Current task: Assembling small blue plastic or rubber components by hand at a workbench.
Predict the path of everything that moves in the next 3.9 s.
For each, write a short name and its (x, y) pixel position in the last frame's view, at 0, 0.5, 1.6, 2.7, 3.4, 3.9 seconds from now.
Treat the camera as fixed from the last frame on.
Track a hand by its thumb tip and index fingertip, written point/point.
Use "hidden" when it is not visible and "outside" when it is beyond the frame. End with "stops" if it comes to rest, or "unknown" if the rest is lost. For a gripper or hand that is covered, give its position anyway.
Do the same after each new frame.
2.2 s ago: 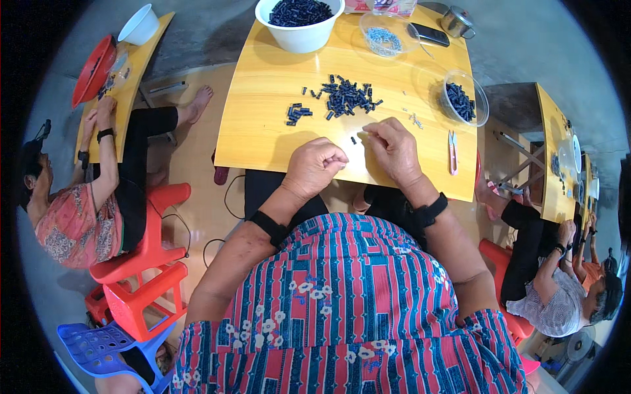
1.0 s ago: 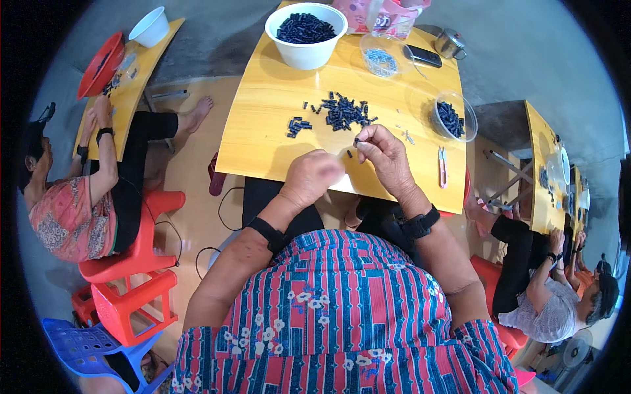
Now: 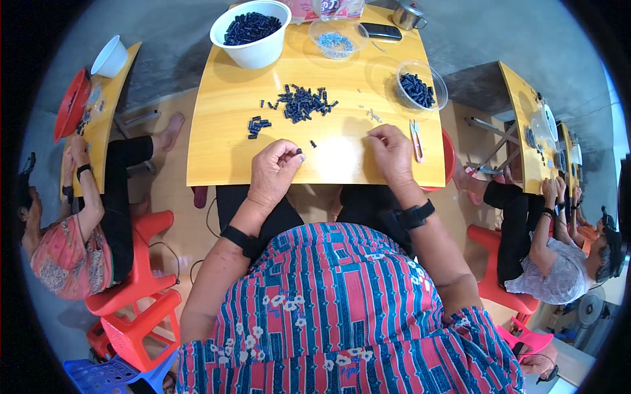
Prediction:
tiny metal spring insert: hidden hidden (333, 139) (304, 150) (311, 151) (312, 148)
right hand: (368, 141)/(368, 139) (389, 125)/(386, 126) (340, 140)/(336, 137) (313, 156)/(310, 152) (317, 155)/(315, 153) (318, 150)/(317, 149)

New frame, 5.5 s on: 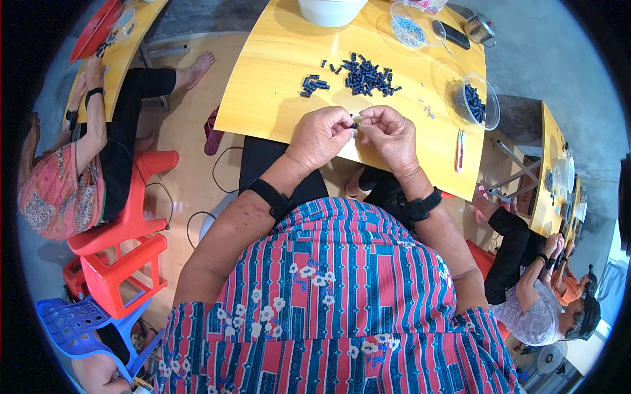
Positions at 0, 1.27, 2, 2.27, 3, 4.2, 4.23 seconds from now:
left hand: (351, 132)/(347, 127) (351, 135)/(354, 124) (351, 125)/(349, 125) (354, 133)/(352, 134) (355, 144)/(356, 145) (345, 134)/(342, 130) (344, 134)/(342, 130)
right hand: (363, 125)/(361, 116) (359, 125)/(351, 109) (360, 132)/(358, 118) (358, 139)/(357, 125) (359, 150)/(359, 137) (356, 129)/(359, 125) (358, 128)/(361, 125)

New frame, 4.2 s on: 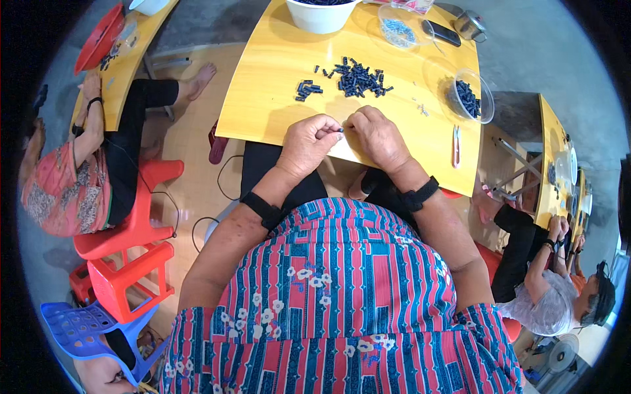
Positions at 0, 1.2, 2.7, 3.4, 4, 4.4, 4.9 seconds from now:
small dark blue plastic sleeve: (340, 130) (353, 137) (349, 138) (356, 134) (362, 140) (365, 144) (370, 150)
small dark blue plastic cap: hidden (356, 135) (352, 137) (359, 133) (365, 139) (368, 143) (373, 148)
left hand: (339, 136)/(336, 132) (350, 141)/(352, 138) (350, 143)/(352, 140) (354, 138)/(354, 135) (364, 149)/(361, 143) (369, 154)/(366, 147) (367, 152)/(364, 149)
right hand: (352, 130)/(355, 126) (359, 130)/(352, 126) (356, 138)/(348, 132) (362, 127)/(352, 125) (367, 139)/(363, 125) (372, 147)/(368, 132) (376, 106)/(366, 91)

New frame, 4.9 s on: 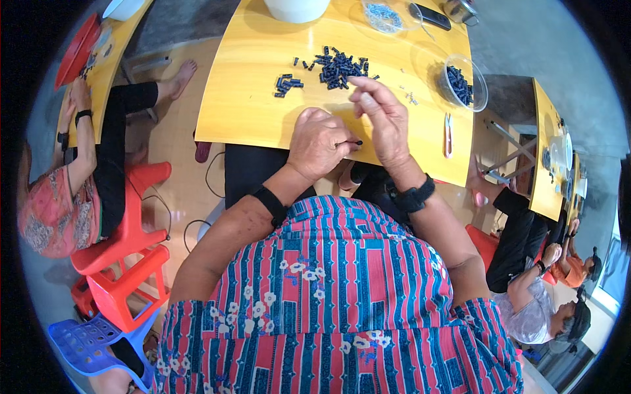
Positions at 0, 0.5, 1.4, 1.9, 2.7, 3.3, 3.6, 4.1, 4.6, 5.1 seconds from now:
small dark blue plastic sleeve: hidden hidden hidden hidden hidden (301, 87) (303, 86) (319, 95) (346, 116) (338, 122)
left hand: (354, 146)/(351, 142) (351, 144)/(346, 122) (350, 156)/(349, 132) (350, 143)/(343, 138) (350, 148)/(344, 145) (354, 153)/(352, 149) (352, 153)/(354, 150) (354, 152)/(351, 148) (346, 128)/(339, 121) (336, 127)/(336, 126)
right hand: (362, 98)/(351, 83) (311, 129)/(311, 108) (302, 154)/(309, 116) (364, 126)/(355, 121) (467, 87)/(467, 82) (318, 89)/(314, 84) (313, 87)/(313, 84) (331, 97)/(327, 89) (351, 120)/(350, 117) (342, 127)/(342, 127)

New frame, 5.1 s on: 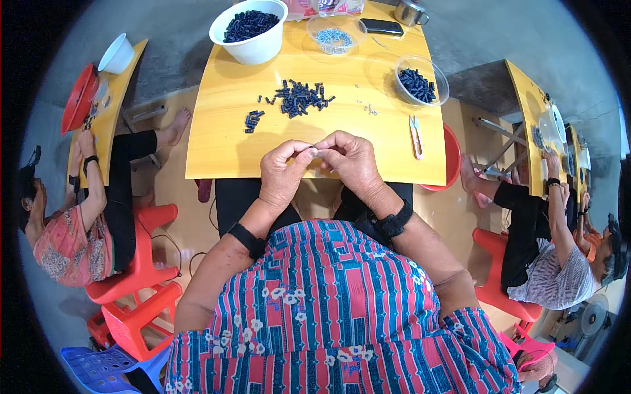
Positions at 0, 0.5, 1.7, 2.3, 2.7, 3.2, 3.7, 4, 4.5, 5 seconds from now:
right hand: (318, 150)/(318, 151) (365, 117)/(364, 115) (331, 143)/(329, 142) (326, 149)/(324, 140) (323, 155)/(320, 147) (326, 149)/(319, 132) (324, 149)/(321, 143) (318, 159)/(315, 144) (318, 157)/(315, 145) (328, 126)/(325, 118)

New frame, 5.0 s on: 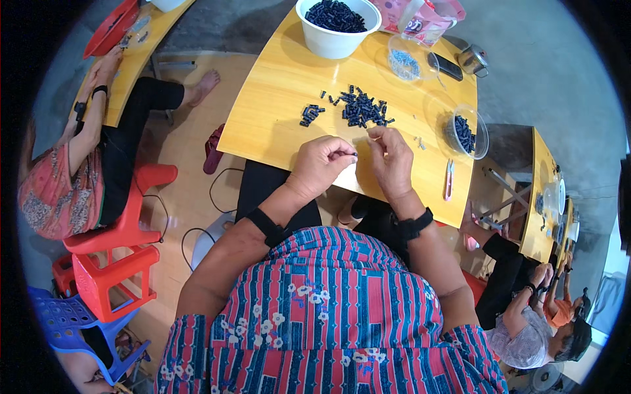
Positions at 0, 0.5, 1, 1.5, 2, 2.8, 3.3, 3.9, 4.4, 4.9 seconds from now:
small dark blue plastic cap: hidden (361, 126) (361, 125) hidden hidden hidden (358, 154) stops
right hand: (372, 142)/(371, 134) (367, 129)/(367, 125) (369, 131)/(367, 122) (370, 152)/(367, 148) (377, 153)/(375, 149) (376, 154)/(375, 151) (362, 154)/(355, 150) stops

